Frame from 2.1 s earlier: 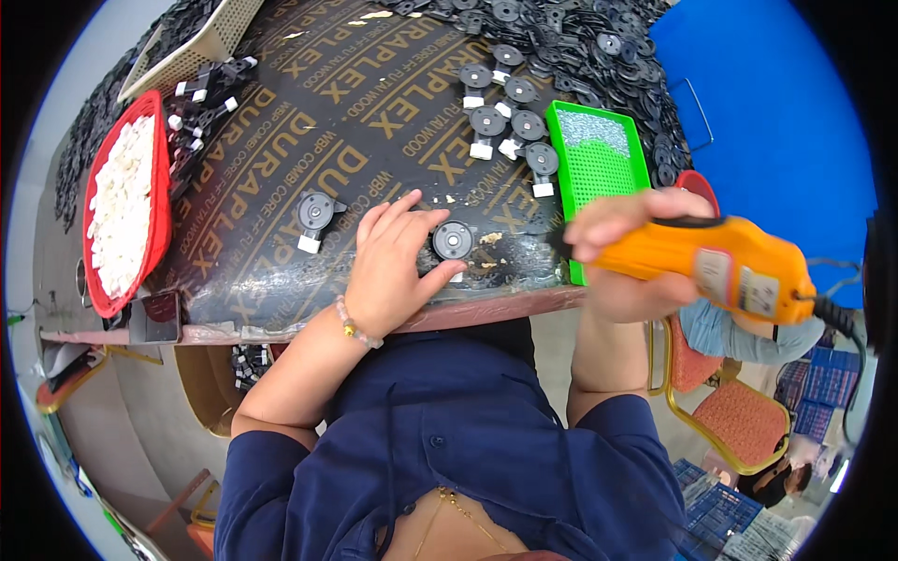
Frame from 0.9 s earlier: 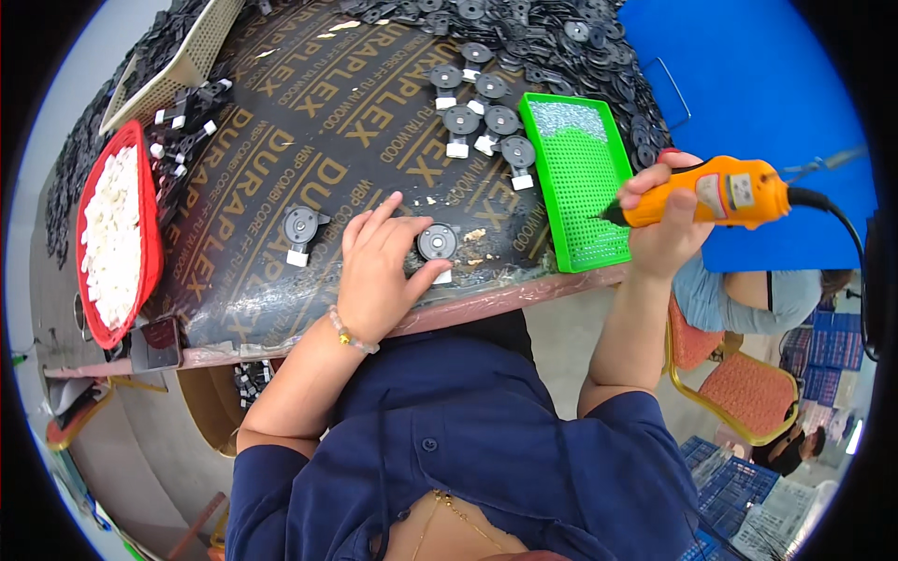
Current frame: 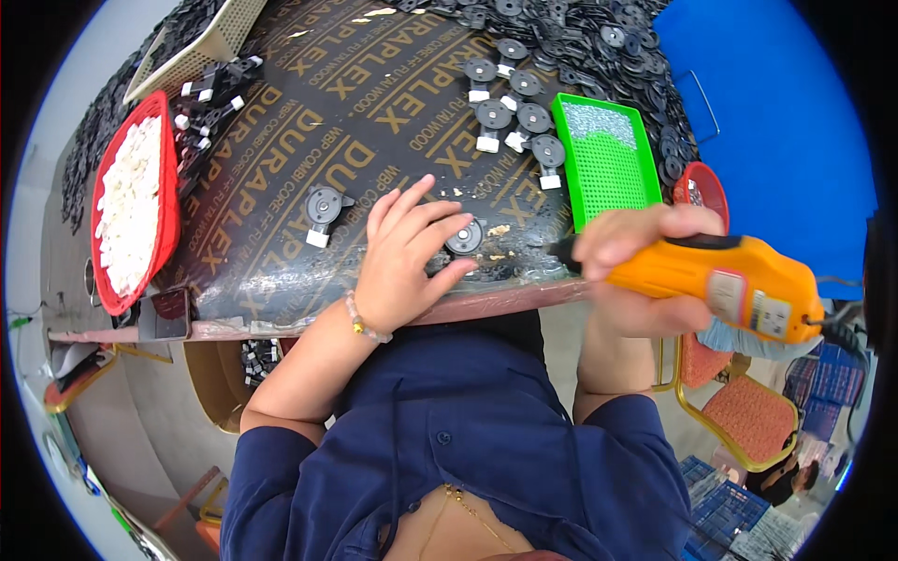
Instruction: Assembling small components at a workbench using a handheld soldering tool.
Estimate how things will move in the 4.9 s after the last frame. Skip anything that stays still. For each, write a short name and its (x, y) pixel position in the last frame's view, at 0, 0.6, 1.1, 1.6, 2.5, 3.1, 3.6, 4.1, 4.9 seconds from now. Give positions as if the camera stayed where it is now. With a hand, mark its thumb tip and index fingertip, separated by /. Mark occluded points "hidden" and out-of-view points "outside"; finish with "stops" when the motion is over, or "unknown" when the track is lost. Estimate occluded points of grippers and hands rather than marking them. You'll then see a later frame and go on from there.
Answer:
orange electric screwdriver: (704, 280) (612, 225) (590, 220) (733, 249) (725, 237) (652, 194) (592, 182) (732, 220) (753, 258)
black round component with white tab: (463, 237) (461, 239) (463, 236) (240, 235) (225, 243) stops
black round component with white tab: (324, 208) (324, 208) (324, 208) (324, 208) (446, 217) (459, 230) stops
left hand: (465, 263)/(465, 219) (463, 262)/(467, 221) (463, 257)/(463, 214) (256, 240)/(224, 210) (449, 240)/(449, 191) (462, 253)/(452, 209) (466, 252)/(456, 208) (464, 254)/(456, 209) (465, 247)/(451, 200)
right hand: (709, 360)/(676, 223) (613, 278)/(548, 177) (529, 269)/(503, 190) (754, 289)/(725, 200) (719, 239)/(707, 202) (638, 229)/(577, 141) (525, 215)/(510, 151) (722, 214)/(709, 186) (755, 263)/(737, 202)

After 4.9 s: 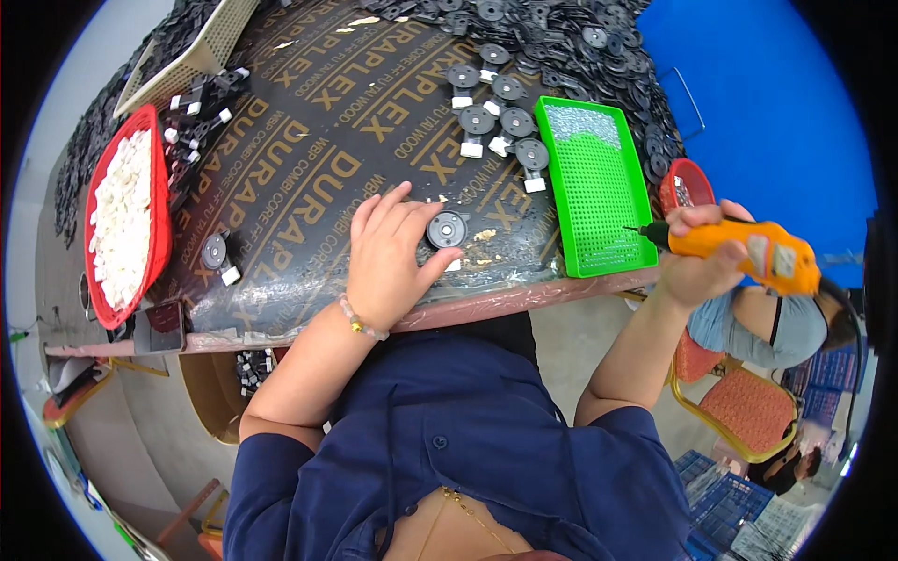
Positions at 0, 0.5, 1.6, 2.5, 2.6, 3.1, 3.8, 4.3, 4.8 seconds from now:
orange electric screwdriver: (741, 251) (579, 177) (584, 184) (716, 201) (720, 214) (734, 246) (613, 226) (568, 217) (676, 217)
black round component with white tab: (446, 233) (450, 235) (447, 230) (448, 235) (449, 235) (449, 236) (451, 238) (451, 235) (288, 222)
left hand: (453, 252)/(437, 206) (455, 255)/(442, 210) (455, 247)/(439, 206) (453, 256)/(441, 215) (453, 255)/(441, 214) (455, 257)/(440, 211) (451, 261)/(451, 232) (453, 257)/(452, 213) (300, 231)/(278, 202)
right hand: (743, 256)/(723, 196) (544, 216)/(495, 139) (576, 217)/(515, 142) (700, 197)/(687, 170) (705, 197)/(697, 181) (731, 245)/(715, 199) (629, 290)/(542, 176) (518, 258)/(491, 191) (690, 255)/(645, 160)

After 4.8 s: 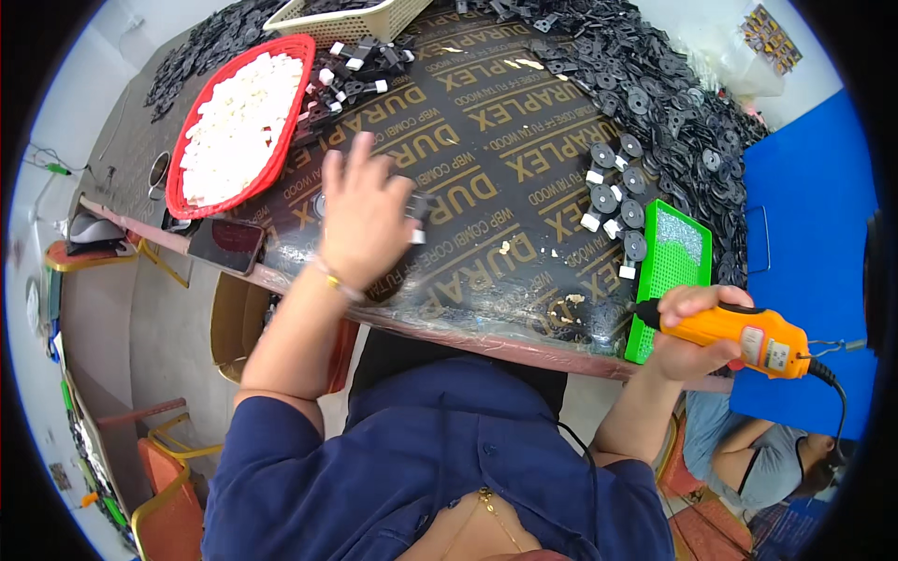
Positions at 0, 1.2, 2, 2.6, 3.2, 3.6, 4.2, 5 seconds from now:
orange electric screwdriver: (732, 334) (761, 350) (711, 315) (686, 284) (742, 300) (759, 327) (686, 289) (674, 281)
black round component with white tab: (415, 212) (361, 187) stops
black round component with white tab: (602, 201) (538, 281) (545, 286) stops
left hand: (419, 225)/(412, 189) (523, 295)/(540, 274) (532, 302)/(541, 265) stops
right hand: (734, 364)/(725, 284) (756, 337)/(753, 321) (691, 340)/(669, 257) (638, 294)/(625, 238) (727, 291)/(719, 262) (749, 333)/(740, 281) (649, 309)/(628, 236) (622, 290)/(614, 236)

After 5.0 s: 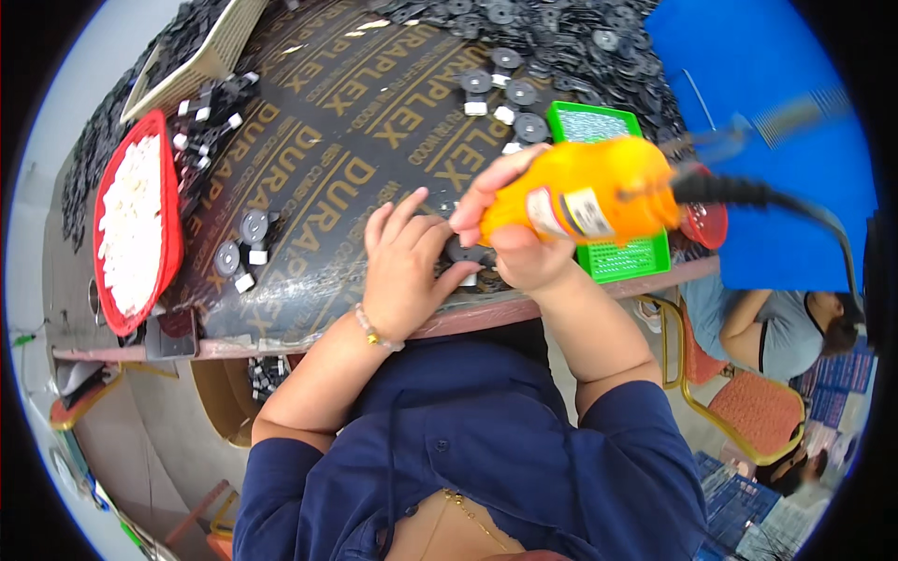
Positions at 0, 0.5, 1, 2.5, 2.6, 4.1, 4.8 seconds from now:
orange electric screwdriver: (584, 195) (692, 169) (705, 184) (721, 242) (721, 242) (697, 202) (631, 207)
black round component with white tab: (464, 250) (459, 245) (461, 248) (267, 241) stops
black round component with white tab: (476, 84) (476, 84) (476, 84) (476, 84) (476, 84) (474, 248) (481, 251)
left hand: (468, 268)/(457, 225) (465, 266)/(453, 225) (467, 269)/(454, 222) (394, 168)/(379, 125) (426, 148)/(416, 109) (471, 271)/(468, 225) (477, 272)/(475, 231)
right hand: (507, 239)/(494, 169) (666, 165)/(652, 138) (686, 190)/(665, 146) (737, 277)/(705, 188) (735, 273)/(703, 186) (679, 211)/(662, 164) (600, 242)/(554, 167)

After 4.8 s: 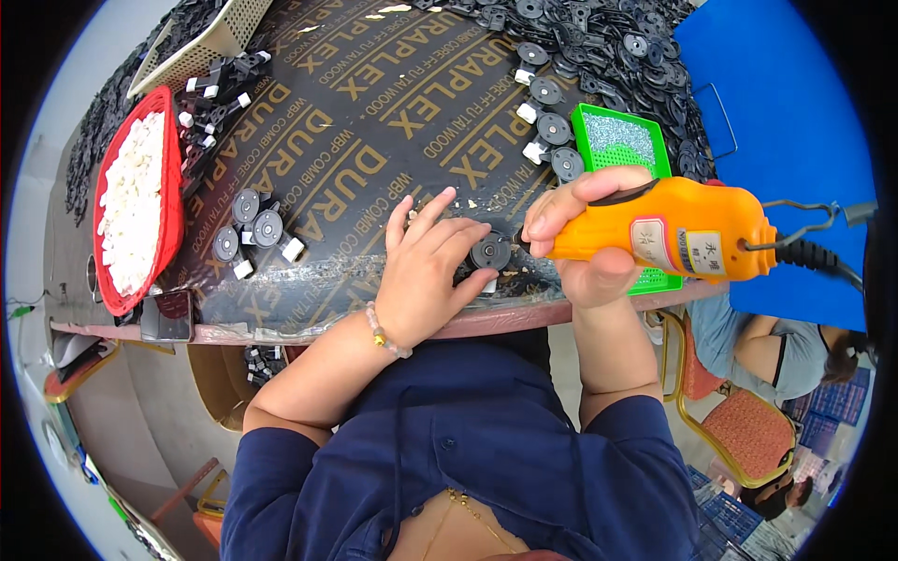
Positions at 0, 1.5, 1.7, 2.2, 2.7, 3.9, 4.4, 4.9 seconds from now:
orange electric screwdriver: (659, 230) (754, 289) (692, 261) (636, 232) (732, 233) (714, 322) (673, 296) (674, 302)
left hand: (485, 274)/(486, 232) (487, 274)/(486, 230) (488, 275)/(486, 231) (491, 277)/(489, 232) (489, 273)/(486, 233) (491, 280)/(496, 238) (488, 281)/(483, 268) (490, 279)/(500, 233)
right hand: (625, 266)/(580, 176) (749, 322)/(733, 209) (665, 312)/(618, 184) (567, 273)/(542, 190) (713, 240)/(697, 188) (697, 391)/(666, 245) (654, 354)/(593, 225) unknown

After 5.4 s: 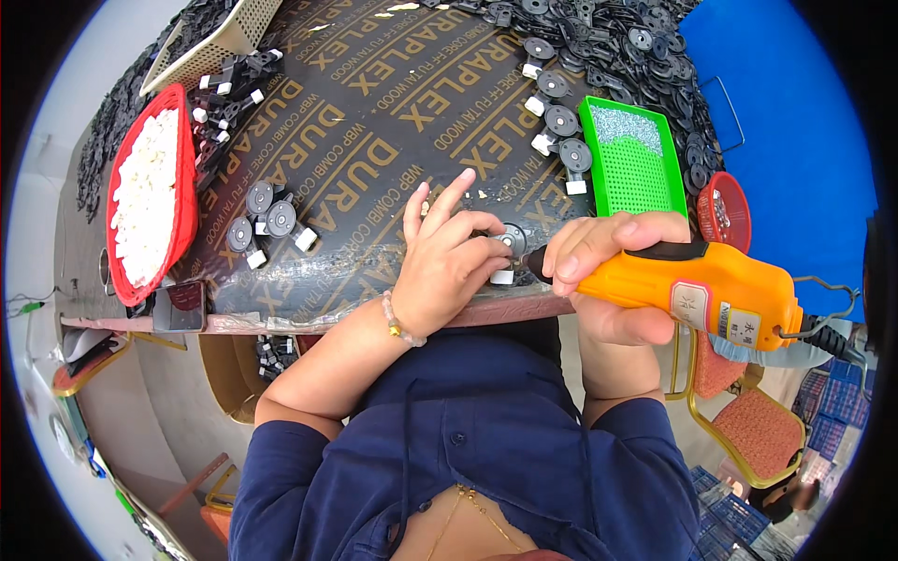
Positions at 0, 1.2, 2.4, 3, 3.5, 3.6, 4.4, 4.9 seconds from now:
orange electric screwdriver: (682, 288) (638, 249) (740, 226) (731, 230) (758, 278) (736, 274) (677, 211) (729, 235)
black round component with white tab: (508, 244) (507, 244) hidden (309, 190) stops
black round component with white tab: (551, 86) (551, 86) (481, 110) (496, 240) (503, 244) stops
left hand: (496, 261)/(500, 255) (508, 265)/(516, 222) (476, 127)/(489, 98) (490, 263)/(503, 214) (499, 267)/(501, 218) stops
right hand: (673, 368)/(629, 228) (596, 284)/(561, 205) (727, 239)/(699, 185) (711, 245)/(690, 189) (761, 316)/(737, 208) (733, 330)/(694, 207) (649, 247)/(599, 169) (710, 249)/(686, 192)

